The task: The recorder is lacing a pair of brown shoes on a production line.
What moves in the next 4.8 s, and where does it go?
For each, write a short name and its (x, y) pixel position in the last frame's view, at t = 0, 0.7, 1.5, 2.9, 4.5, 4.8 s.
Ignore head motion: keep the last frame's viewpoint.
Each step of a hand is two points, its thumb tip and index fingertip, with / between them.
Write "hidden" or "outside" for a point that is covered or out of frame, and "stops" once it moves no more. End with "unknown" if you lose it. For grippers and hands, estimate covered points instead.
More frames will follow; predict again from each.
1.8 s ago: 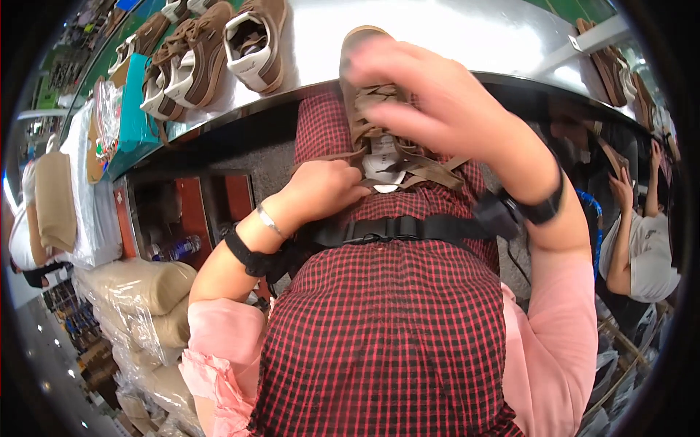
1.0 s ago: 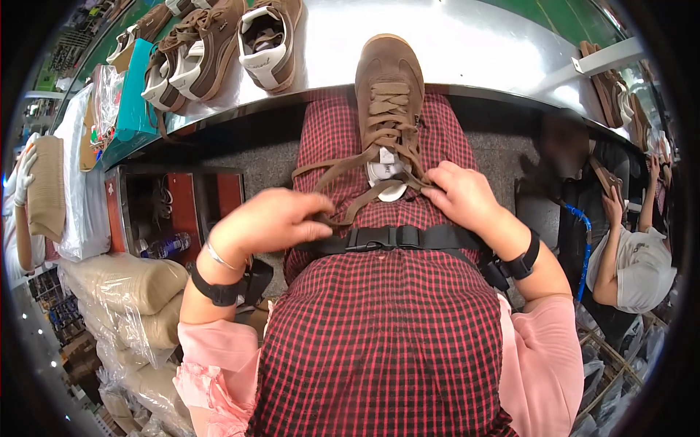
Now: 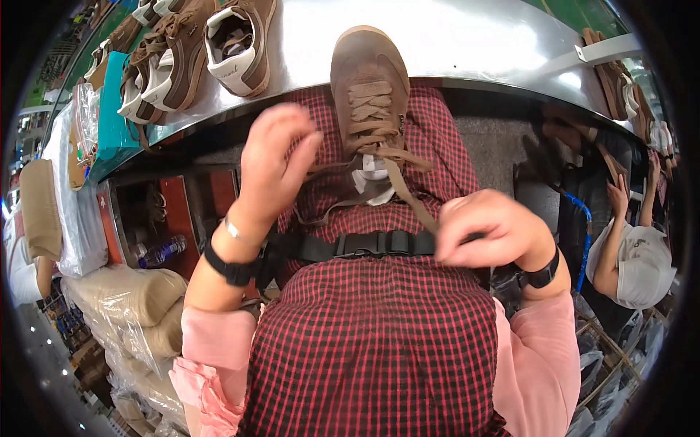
brown suede sneaker: (371, 111) (371, 111) (386, 104) (379, 106) (363, 96) (370, 104)
brown flat shoelace: (377, 144) (389, 137) hidden (379, 122) (358, 114) (366, 123)
left hand: (324, 146)/(318, 126) (334, 227)/(326, 233) (453, 260)/(450, 252) (363, 216)/(370, 210) (396, 185)/(389, 182) (374, 219)/(381, 197)
right hand: (450, 256)/(444, 250) (520, 163)/(524, 154) (399, 221)/(380, 210) (380, 157)/(385, 157) (370, 157)/(365, 147) (379, 163)/(371, 153)

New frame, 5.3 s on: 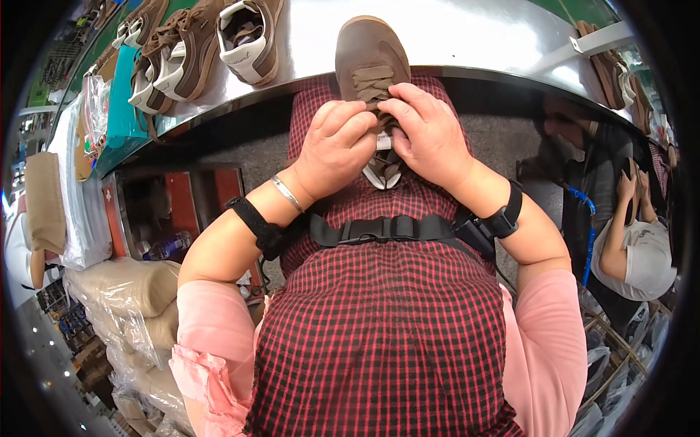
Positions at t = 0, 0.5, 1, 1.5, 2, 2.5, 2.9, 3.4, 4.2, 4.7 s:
brown suede sneaker: (375, 96) (372, 98) (373, 98) (371, 96) (367, 98) (376, 97) (377, 98) (373, 92) (404, 96) (413, 92)
brown flat shoelace: (374, 98) (370, 105) (373, 115) (374, 113) (379, 122) (379, 120) (381, 119) (381, 111) (408, 114) (420, 113)
left hand: (365, 143)/(370, 137) (350, 148)/(356, 136) (351, 171)/(359, 164) (357, 148)/(360, 129) (345, 143)/(337, 142) (329, 134)/(318, 146) (322, 122)/(318, 135) (365, 134)/(367, 122) (386, 137)/(388, 122) (393, 120)/(386, 99)
right hand: (397, 128)/(384, 101) (392, 136)/(366, 110) (409, 157)/(389, 131) (399, 128)/(397, 114) (413, 120)/(416, 124) (430, 123)/(425, 131) (436, 116)/(438, 132) (398, 152)/(418, 144) (409, 162)/(421, 159) (429, 142)/(432, 152)

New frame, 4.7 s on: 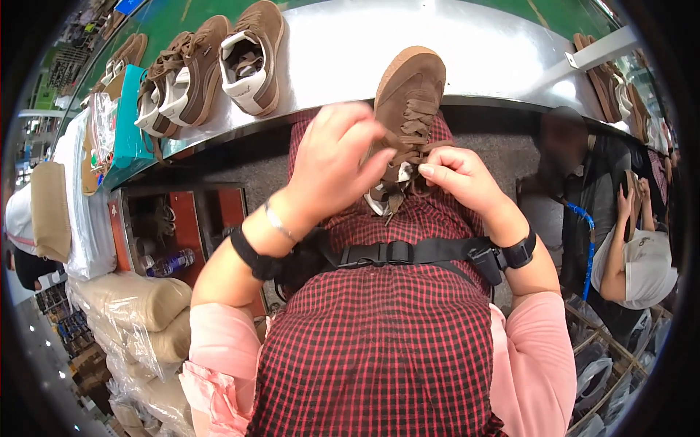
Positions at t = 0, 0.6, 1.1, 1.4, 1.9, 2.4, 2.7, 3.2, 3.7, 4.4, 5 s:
brown suede sneaker: (407, 122) (391, 132) (382, 130) (375, 134) (369, 136) (367, 142) (374, 142) (375, 144) (383, 147) (373, 145) (376, 148)
brown flat shoelace: (413, 142) (400, 152) (390, 150) (381, 147) (385, 151) (364, 145) (377, 163) (375, 160) (387, 165) (376, 155) (376, 159)
left hand: (386, 151)/(379, 132) (384, 104)/(383, 70) (362, 156)/(347, 150) (359, 166)/(345, 163) (369, 168)/(363, 167) (277, 105)/(281, 111) (243, 206)/(218, 226) (348, 159)/(330, 163) (363, 160)/(351, 165) (363, 175)/(360, 168) (348, 177)/(360, 167)
right hand: (422, 171)/(426, 180) (521, 189)/(522, 194) (492, 179)/(493, 162) (357, 69)/(354, 44) (342, 81)/(340, 56) (342, 80)/(337, 57) (360, 78)/(358, 56) (357, 82)/(359, 56) (353, 95)/(353, 67) stops

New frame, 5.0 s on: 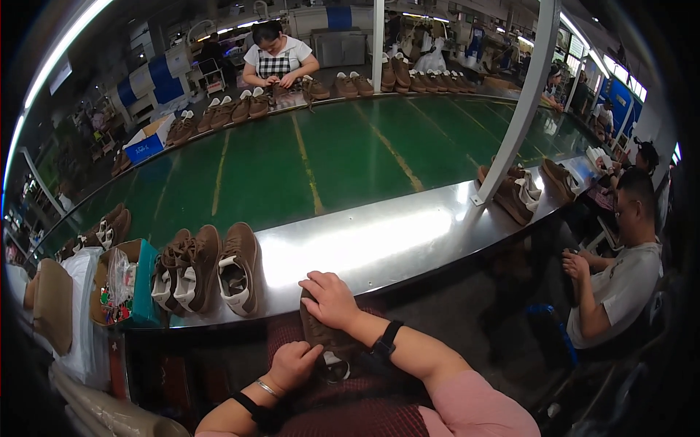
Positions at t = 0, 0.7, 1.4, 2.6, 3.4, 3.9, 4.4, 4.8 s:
brown suede sneaker: (326, 336) (324, 336) (337, 330) (291, 337) (289, 334) (326, 325) (322, 319) (325, 319)
brown flat shoelace: (328, 343) (322, 346) (344, 342) (297, 348) (294, 344) (331, 334) (329, 329) (330, 324)
left hand: (311, 358)/(318, 350) (303, 382)/(290, 378) (341, 299)/(328, 275) (317, 352)/(339, 363) outside/(340, 429) (300, 344)/(322, 359) (350, 386)/(345, 378) (363, 392)/(357, 384)
right hand: (305, 300)/(303, 283) (304, 303)/(301, 284) (371, 359)/(367, 337) (318, 375)/(308, 373) (324, 382)/(311, 375) (335, 391)/(327, 387) (344, 331)/(347, 329) (345, 353)/(338, 344)

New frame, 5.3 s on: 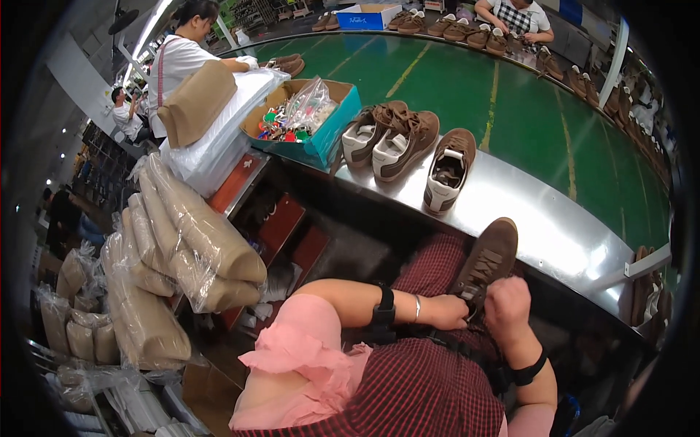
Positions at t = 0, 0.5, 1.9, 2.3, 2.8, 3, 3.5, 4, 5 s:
brown suede sneaker: (483, 271) (488, 265) (510, 201) (502, 201) (507, 202) (494, 205) (494, 201) (493, 200) (500, 205)
brown flat shoelace: (479, 280) (487, 267) (510, 209) (510, 209) (495, 232) (480, 234) hidden hidden (504, 186)
left hand: (464, 327)/(459, 319) (462, 334)/(459, 327) (496, 209)/(506, 196) (490, 202)/(499, 191) (479, 226)/(474, 203) (467, 237)/(463, 224) (488, 231)/(486, 232) (492, 235)/(495, 220) (489, 204)/(499, 194)
right hand: (490, 294)/(490, 291) (473, 297)/(476, 294) (526, 204)/(527, 200) (510, 217)/(514, 196) (511, 225)/(519, 197) (495, 215)/(496, 200) (484, 200)/(483, 196) (478, 194)/(477, 193) (509, 214)/(511, 200)

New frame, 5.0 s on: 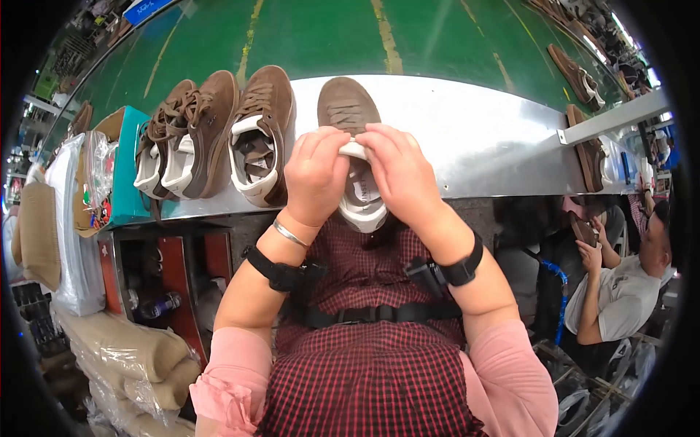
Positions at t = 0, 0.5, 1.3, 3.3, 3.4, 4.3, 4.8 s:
brown suede sneaker: (353, 147) (356, 147) (350, 146) (358, 146) (358, 147) (367, 154) (352, 152)
small clear plastic bag: (98, 164) (98, 164) (98, 164) (98, 164) (98, 164) (126, 163) (123, 159)
left hand: (338, 153)/(344, 135) (342, 161)/(332, 132) (336, 148)/(333, 137) (106, 191)/(113, 190) (95, 194)/(101, 192) (128, 163)/(127, 165) (131, 165)/(131, 162)
right hand: (373, 153)/(367, 133) (375, 165)/(378, 127) (377, 155)/(374, 127) (404, 149)/(399, 138) (405, 149)/(399, 139) (403, 154)/(402, 153) (394, 152)/(392, 153)

